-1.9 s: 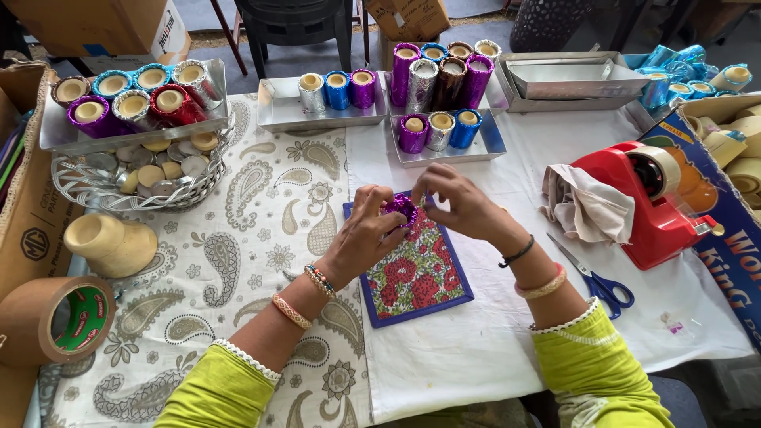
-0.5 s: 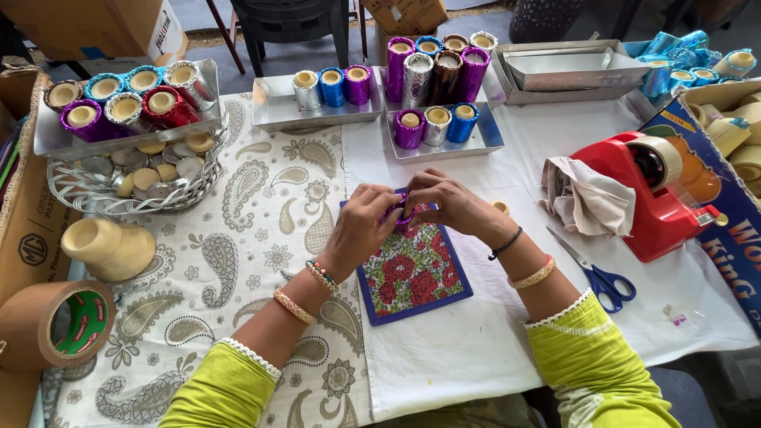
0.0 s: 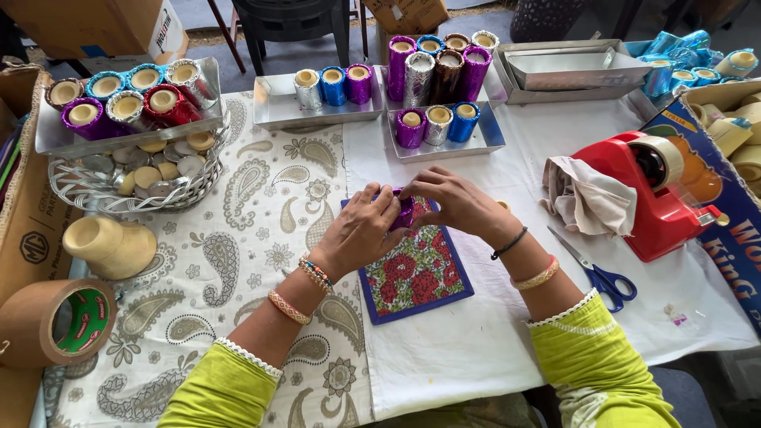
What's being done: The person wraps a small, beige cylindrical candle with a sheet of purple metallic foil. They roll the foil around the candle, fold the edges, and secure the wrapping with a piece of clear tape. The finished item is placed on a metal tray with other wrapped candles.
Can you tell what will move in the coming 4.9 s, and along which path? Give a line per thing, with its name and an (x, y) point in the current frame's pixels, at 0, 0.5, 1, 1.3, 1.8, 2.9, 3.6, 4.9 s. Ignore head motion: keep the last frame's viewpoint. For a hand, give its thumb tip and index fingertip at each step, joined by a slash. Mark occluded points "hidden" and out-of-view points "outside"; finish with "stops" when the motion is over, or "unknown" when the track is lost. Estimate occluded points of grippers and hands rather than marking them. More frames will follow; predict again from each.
purple foil-wrapped candle: (403, 212) (399, 209) (401, 209) (403, 208) (401, 209) (393, 197) (392, 205) (385, 204)
left hand: (402, 233)/(394, 200) (385, 222)/(394, 202) (391, 219)/(394, 203) (395, 220)/(400, 207) (388, 218)/(398, 207) (381, 204)/(377, 194) (387, 223)/(388, 209) (386, 224)/(380, 208)
right hand: (413, 227)/(403, 194) (409, 227)/(398, 198) (413, 222)/(407, 202) (414, 222)/(408, 208) (413, 218)/(406, 203) (413, 209)/(406, 187) (413, 219)/(401, 190) (391, 220)/(391, 205)

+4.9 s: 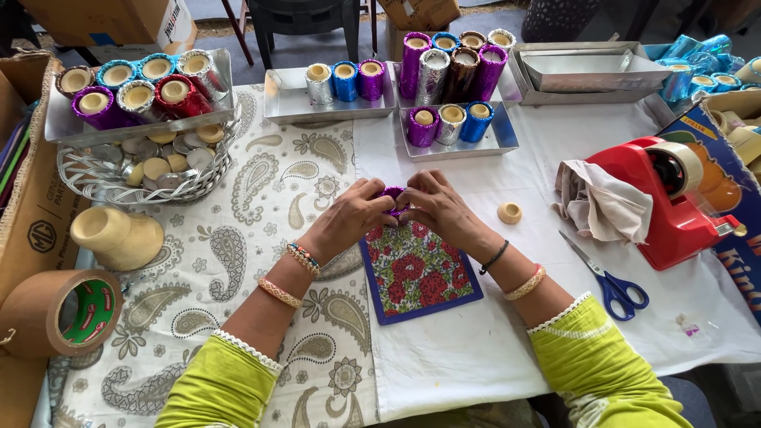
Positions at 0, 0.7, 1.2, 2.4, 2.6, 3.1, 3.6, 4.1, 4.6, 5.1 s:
purple foil-wrapped candle: (395, 203) (396, 204) (396, 204) (384, 210) (385, 210) (388, 212) (391, 210) (381, 201) (291, 89) (294, 93)
small round beige wax cap: (509, 213) (509, 213) (509, 213) (397, 196) (396, 199) (392, 206) (391, 204) (382, 193) (290, 83) (292, 84)
left hand: (396, 223)/(390, 207) (398, 225)/(390, 208) (397, 226)/(394, 192) (396, 224)/(382, 186) (396, 225)/(381, 190) (396, 225)/(381, 192) (400, 233)/(392, 178) (394, 218)/(376, 172) (306, 106)/(283, 71) (296, 101)/(287, 71)
right hand: (400, 220)/(401, 204) (402, 226)/(403, 203) (404, 221)/(402, 195) (392, 208)/(394, 190) (391, 205)/(389, 194) (395, 207)/(394, 201) (422, 165)/(417, 170) (406, 179)/(417, 196) stops

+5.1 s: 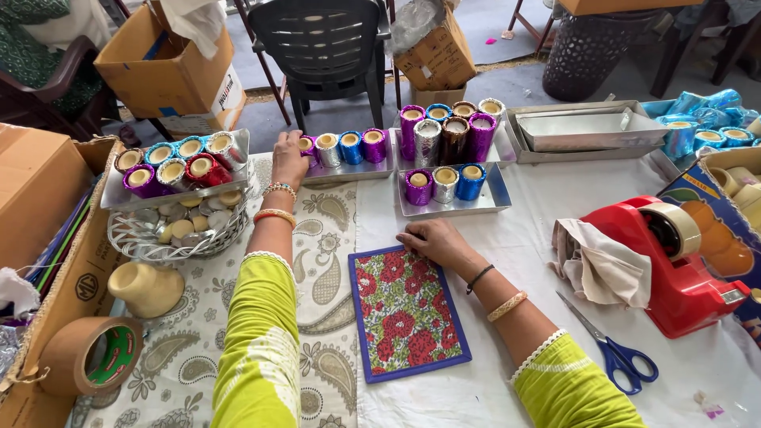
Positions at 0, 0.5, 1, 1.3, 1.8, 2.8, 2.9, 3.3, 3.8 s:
beige hollow cylindrical candle: hidden hidden hidden hidden hidden (463, 231) (394, 269) (398, 264) (369, 252)
off-white wiping cloth: (601, 263) (601, 263) (601, 263) (601, 263) (601, 263) (601, 263) (601, 263) (558, 249) (351, 250)
left hand: (308, 158)/(301, 132) (328, 191)/(330, 182) (398, 285)/(386, 239) (401, 283)/(389, 238) (402, 283)/(390, 238) (405, 301)/(410, 243) (399, 301)/(406, 247) (409, 292)/(405, 268) (390, 266)/(369, 240)
right hand: (399, 236)/(412, 247) (394, 236)/(408, 246) (403, 249)/(409, 239) (533, 166)/(535, 163) outside (460, 264)/(467, 221) (408, 294)/(405, 251) (562, 274)/(564, 227) (365, 254)/(367, 244)

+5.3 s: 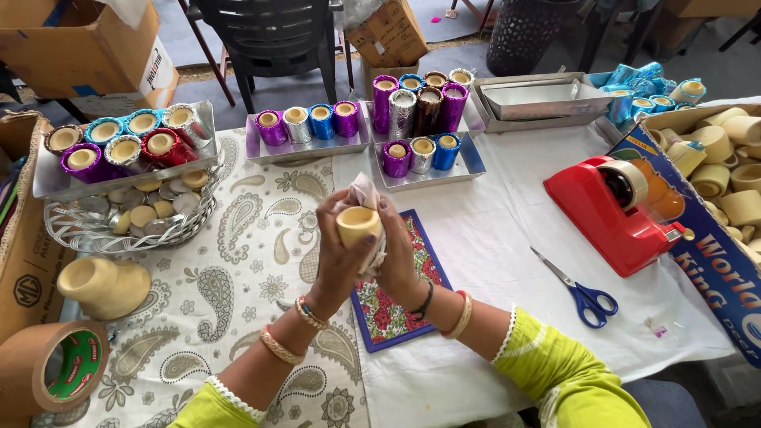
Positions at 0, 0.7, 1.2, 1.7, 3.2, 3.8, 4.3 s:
beige hollow cylindrical candle: (359, 228) (366, 228) (483, 179) (527, 189) stops
off-white wiping cloth: (370, 226) (412, 246) (512, 192) (563, 177) (445, 221) (420, 223) (385, 257)
small round beige wax cap: hidden hidden hidden hidden hidden (253, 177) (356, 200)
left hand: (373, 232)/(347, 193) (377, 247)/(361, 201) (372, 242)/(372, 214) (310, 200)/(304, 202) (233, 181)/(211, 175) (252, 176)/(248, 165) (349, 226)/(359, 203)
right hand: (374, 220)/(365, 201) (387, 189)/(381, 203) (496, 170)/(510, 169) (549, 160)/(575, 158) (426, 205)/(433, 191) (395, 188)/(392, 180) (359, 216)/(350, 203)

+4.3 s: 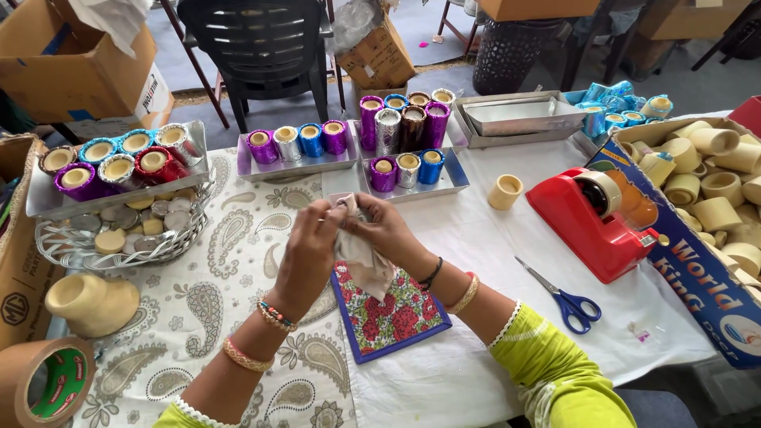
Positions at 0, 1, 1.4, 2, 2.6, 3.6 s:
off-white wiping cloth: (363, 253) (373, 269) (377, 275) (405, 251) (449, 249) (558, 251)
small round beige wax cap: (341, 207) (352, 218) (357, 223) (348, 225) (397, 210) (505, 217)
left hand: (333, 229)/(342, 207) (346, 250)/(346, 217) (347, 241)/(346, 210) (351, 234)/(345, 219) (360, 245)/(355, 223) (354, 261)/(347, 233)
right hand: (343, 220)/(335, 208) (343, 230)/(354, 226) (345, 231)/(334, 223) (357, 234)/(384, 231) (402, 224)/(409, 213) (543, 255)/(554, 230)

